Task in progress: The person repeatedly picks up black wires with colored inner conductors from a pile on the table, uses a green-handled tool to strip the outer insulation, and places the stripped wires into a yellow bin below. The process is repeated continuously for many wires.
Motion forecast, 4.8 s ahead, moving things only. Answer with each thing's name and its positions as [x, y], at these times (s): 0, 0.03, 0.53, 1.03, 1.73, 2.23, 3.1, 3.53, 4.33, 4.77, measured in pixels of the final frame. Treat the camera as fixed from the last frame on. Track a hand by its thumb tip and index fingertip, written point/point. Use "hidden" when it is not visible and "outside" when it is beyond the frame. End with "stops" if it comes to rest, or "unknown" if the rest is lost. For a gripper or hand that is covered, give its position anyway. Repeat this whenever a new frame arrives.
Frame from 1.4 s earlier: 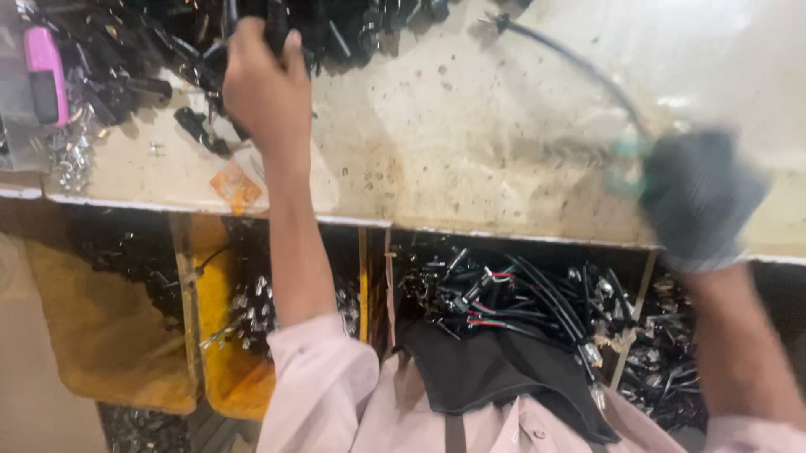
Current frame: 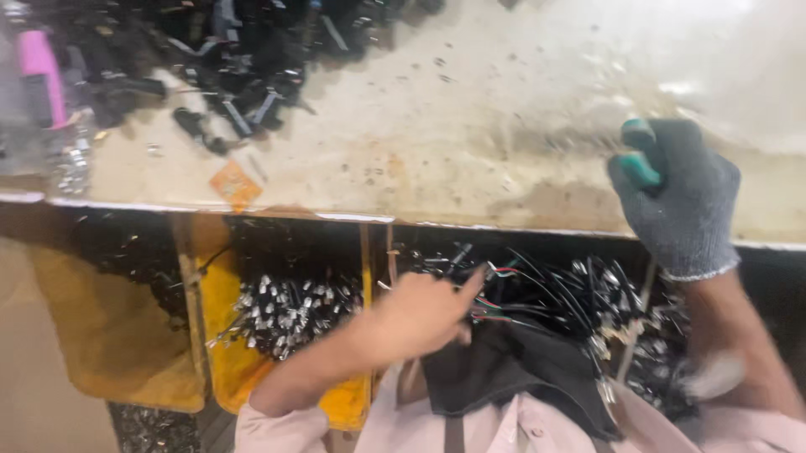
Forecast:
green-handled cutters: [637, 154] [627, 150] [584, 159] hidden hidden hidden outside outside [765, 43] outside
black wire with connector: [579, 350] [550, 366] hidden hidden hidden hidden hidden hidden hidden hidden
bundle of black wires with connectors: [542, 299] [542, 299] [542, 299] [542, 299] [563, 319] [588, 297] [567, 300] [355, 301] hidden hidden
heap of black lock barrels with keys: [227, 53] [227, 53] [227, 53] [227, 53] [227, 53] [227, 53] [227, 53] [227, 53] [227, 53] outside
left hand: [457, 300]/[477, 252] [442, 295]/[461, 251] outside outside [531, 323]/[559, 265] [562, 295]/[589, 249] [494, 301]/[529, 244] [319, 328]/[267, 279] outside outside
right hand: [600, 160]/[621, 154] [602, 157]/[620, 140] [604, 151]/[613, 139] [624, 142]/[641, 117] [560, 256]/[562, 249] [582, 309]/[618, 260] [535, 294]/[537, 263] [368, 321]/[353, 301] [788, 56]/outside outside

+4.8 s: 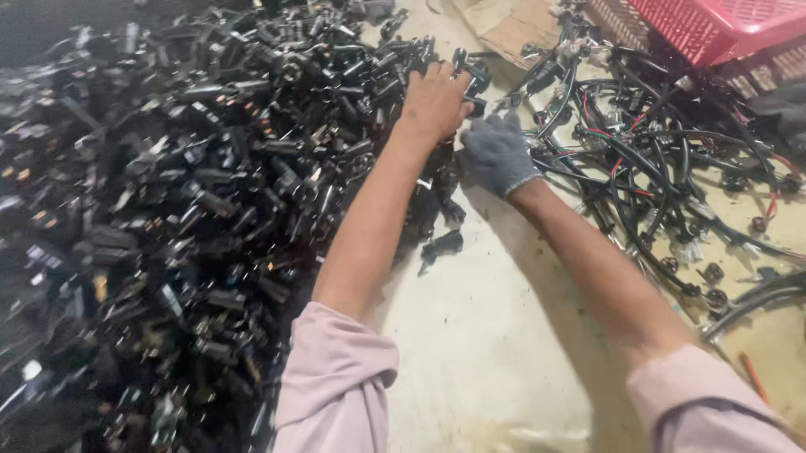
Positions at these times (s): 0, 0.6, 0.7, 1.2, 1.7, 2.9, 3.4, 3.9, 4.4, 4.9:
green-handled cutters: [567, 341] [630, 330] [642, 328] stops
heap of black lock barrels with keys: [227, 201] [230, 200] [208, 212] [178, 375] outside [137, 400] [197, 224] [209, 274] [155, 407] outside
left hand: [480, 101]/[472, 67] [456, 83]/[445, 67] [450, 104]/[443, 93] [387, 253]/[375, 231] [286, 452]/[252, 418] outside [411, 312]/[354, 257] [430, 302]/[378, 247] [393, 366]/[355, 326] [233, 362]/[128, 370]
right hand: [468, 147]/[474, 136] [424, 48]/[423, 43] [424, 71]/[420, 67] [372, 205]/[350, 186] [216, 366]/[194, 342] [339, 358]/[335, 315] [407, 34]/[409, 20] [355, 105]/[344, 102] [308, 247]/[291, 244] [83, 338]/[77, 332]

